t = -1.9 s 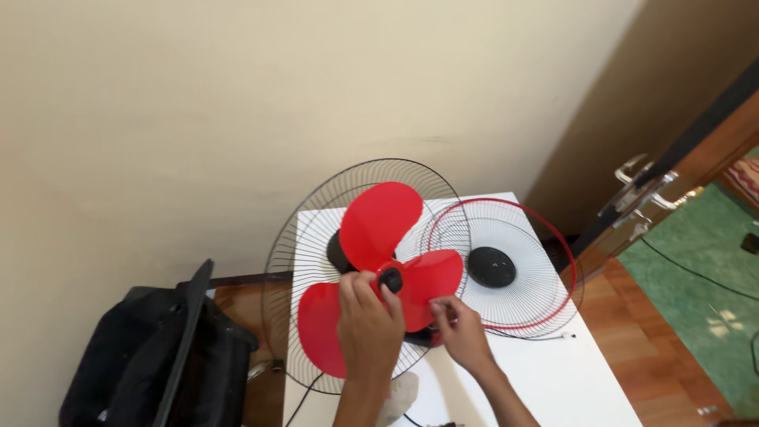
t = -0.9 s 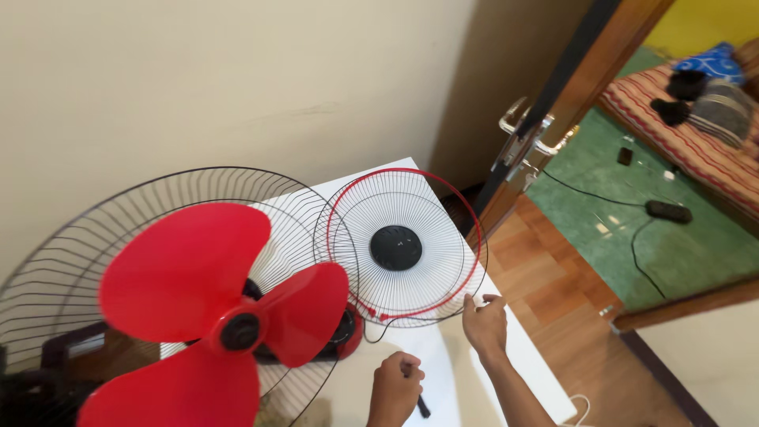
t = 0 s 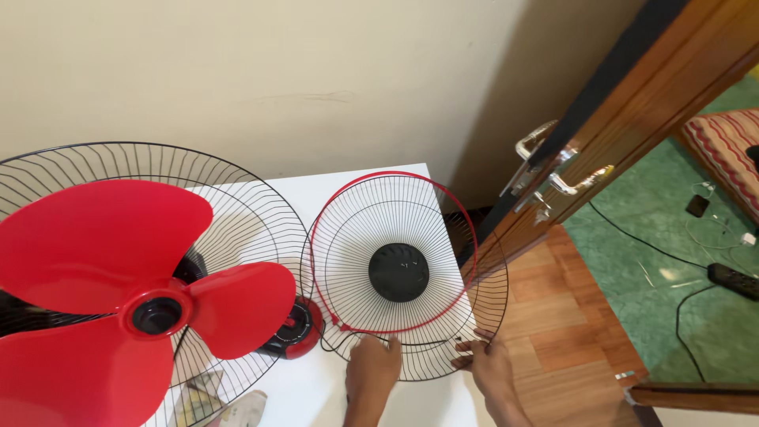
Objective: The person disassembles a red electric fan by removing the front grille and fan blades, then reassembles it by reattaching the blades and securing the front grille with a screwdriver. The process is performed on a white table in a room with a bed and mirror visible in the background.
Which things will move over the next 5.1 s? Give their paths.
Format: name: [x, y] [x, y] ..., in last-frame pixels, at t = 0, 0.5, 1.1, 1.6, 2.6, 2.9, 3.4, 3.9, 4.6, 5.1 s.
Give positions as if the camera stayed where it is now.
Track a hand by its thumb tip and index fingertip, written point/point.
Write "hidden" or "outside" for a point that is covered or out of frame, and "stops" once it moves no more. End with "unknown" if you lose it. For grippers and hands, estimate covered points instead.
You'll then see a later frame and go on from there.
black wire front fan grille: [401, 279] [433, 313] [500, 361] [539, 381] [429, 408] [427, 416] [425, 417] [420, 416] stops
round black grille center cap: [398, 272] [430, 307] [397, 373] [398, 400] [425, 374] stops
left hand: [394, 337]/[384, 355] [408, 316]/[400, 317] [369, 381]/[366, 384] [375, 411]/[374, 412] [331, 394]/[330, 394] [323, 416]/[325, 402] [322, 425]/[326, 410] outside/[323, 411] [326, 420]/[329, 405] [322, 417]/[323, 401]
right hand: [476, 341]/[475, 333] [516, 377]/[514, 368] outside outside outside outside [437, 390]/[429, 378] [428, 383]/[429, 382] [426, 394]/[420, 384] [466, 383]/[468, 366]

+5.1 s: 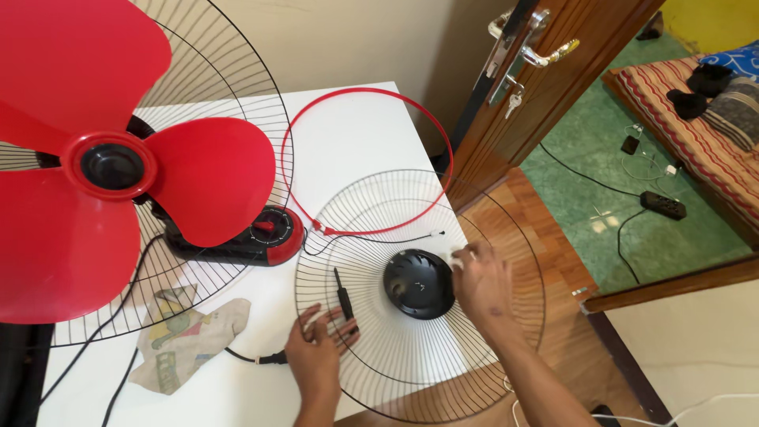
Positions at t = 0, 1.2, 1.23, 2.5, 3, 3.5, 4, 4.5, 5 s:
left hand: [323, 316]/[322, 305] [423, 294]/[415, 292] [424, 294]/[416, 291] [440, 312]/[422, 298] [437, 311]/[421, 300] [436, 311]/[425, 296] [431, 309]/[427, 294] [428, 308]/[425, 292] [421, 288]/[422, 257]
right hand: [458, 268]/[458, 253] [532, 257]/[529, 254] [532, 257]/[529, 254] [519, 257]/[516, 257] [517, 258]/[513, 257] [516, 265]/[513, 264] [517, 266]/[516, 268] [512, 267]/[515, 268] [477, 260]/[481, 252]

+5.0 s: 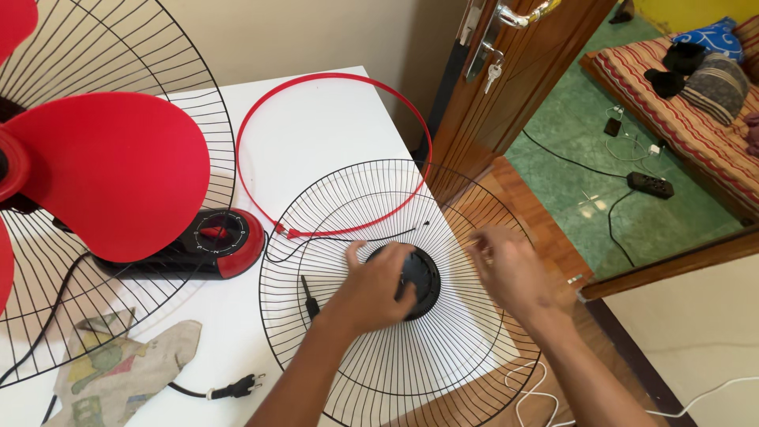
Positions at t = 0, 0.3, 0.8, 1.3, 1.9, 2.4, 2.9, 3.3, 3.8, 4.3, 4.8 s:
left hand: [412, 287]/[410, 253] [368, 274]/[380, 241] [354, 276]/[372, 239] [404, 289]/[416, 263] [441, 305]/[421, 249] [436, 293]/[422, 253] [435, 294]/[424, 259] [435, 295]/[422, 260] [435, 295]/[422, 258] [434, 298]/[413, 250] [357, 262]/[366, 229]
right hand: [471, 251]/[475, 242] [414, 287]/[408, 282] [409, 280]/[412, 278] [432, 251]/[430, 245] [443, 256]/[439, 250] [439, 252]/[435, 249] [437, 258]/[436, 257] [436, 263]/[437, 260] [432, 263]/[440, 259] [432, 258]/[437, 255] [418, 268]/[415, 261]

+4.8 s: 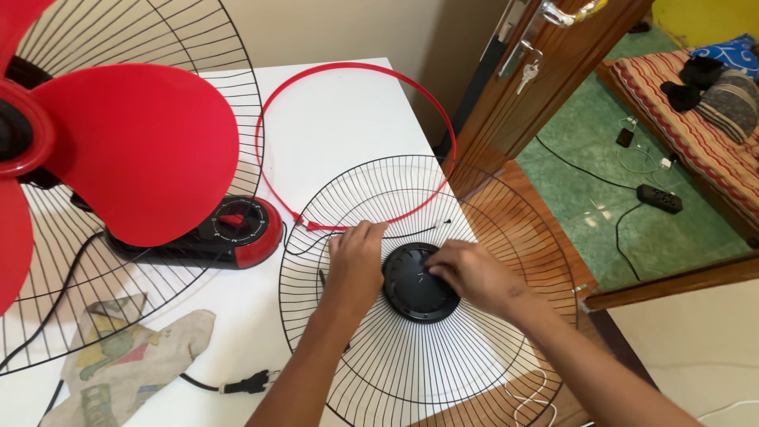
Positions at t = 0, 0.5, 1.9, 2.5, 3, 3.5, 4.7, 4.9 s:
left hand: [372, 261]/[384, 228] [385, 278]/[384, 272] [380, 284]/[386, 272] [382, 283]/[383, 278] [383, 282]/[384, 278] [383, 282]/[382, 275] [379, 277]/[377, 259] [405, 299]/[405, 292]
right hand: [436, 272]/[432, 264] [424, 278]/[423, 271] [398, 257]/[394, 257] [397, 265]/[392, 259] [402, 255]/[399, 254] [399, 260]/[394, 257] [413, 276]/[408, 269] [425, 292]/[419, 286]

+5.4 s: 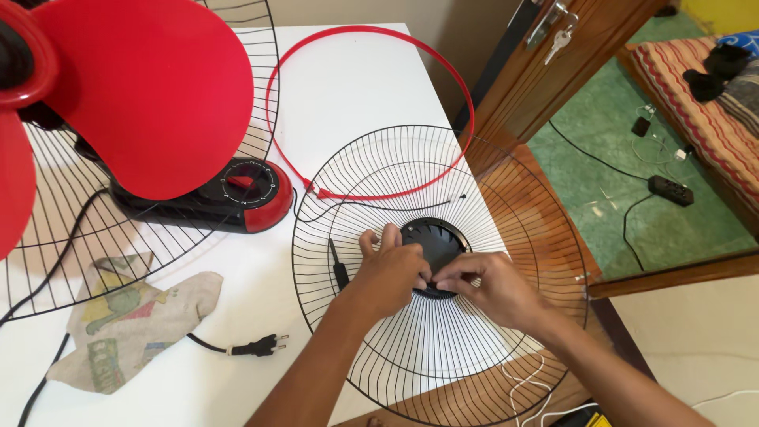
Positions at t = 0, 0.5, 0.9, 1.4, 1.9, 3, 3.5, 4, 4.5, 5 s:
black screwdriver: [338, 268] [338, 268] [338, 268] [338, 268] [338, 268] [338, 268] [338, 268] [306, 299] [345, 283] [541, 236]
left hand: [416, 285]/[424, 288] [416, 295]/[426, 281] [419, 292]/[423, 280] [425, 292]/[426, 278] [419, 290]/[423, 278] [387, 245]/[391, 229] [324, 290]/[320, 261] [289, 298]/[309, 276] [320, 293]/[339, 260] [471, 285]/[459, 231]
right hand: [443, 288]/[437, 280] [443, 289]/[435, 278] [443, 291]/[433, 284] [441, 289]/[432, 285] [432, 295]/[438, 285] [429, 296]/[439, 287] [402, 291]/[408, 280] [373, 298]/[375, 293] [379, 284]/[368, 272] [522, 246]/[526, 237]

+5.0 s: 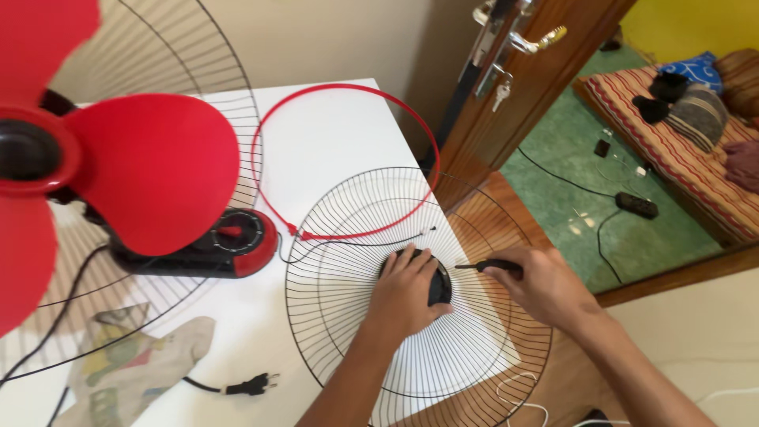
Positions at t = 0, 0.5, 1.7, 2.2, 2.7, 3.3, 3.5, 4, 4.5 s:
black screwdriver: [491, 266] [469, 256] [449, 258] [447, 262] [457, 268] [453, 264] stops
right hand: [488, 272]/[492, 262] [470, 265]/[470, 253] [449, 258]/[467, 254] [436, 264]/[462, 247] [456, 278]/[466, 261] [453, 264]/[457, 255] [449, 257]/[453, 248] [445, 267]/[463, 258] [446, 270]/[461, 260]

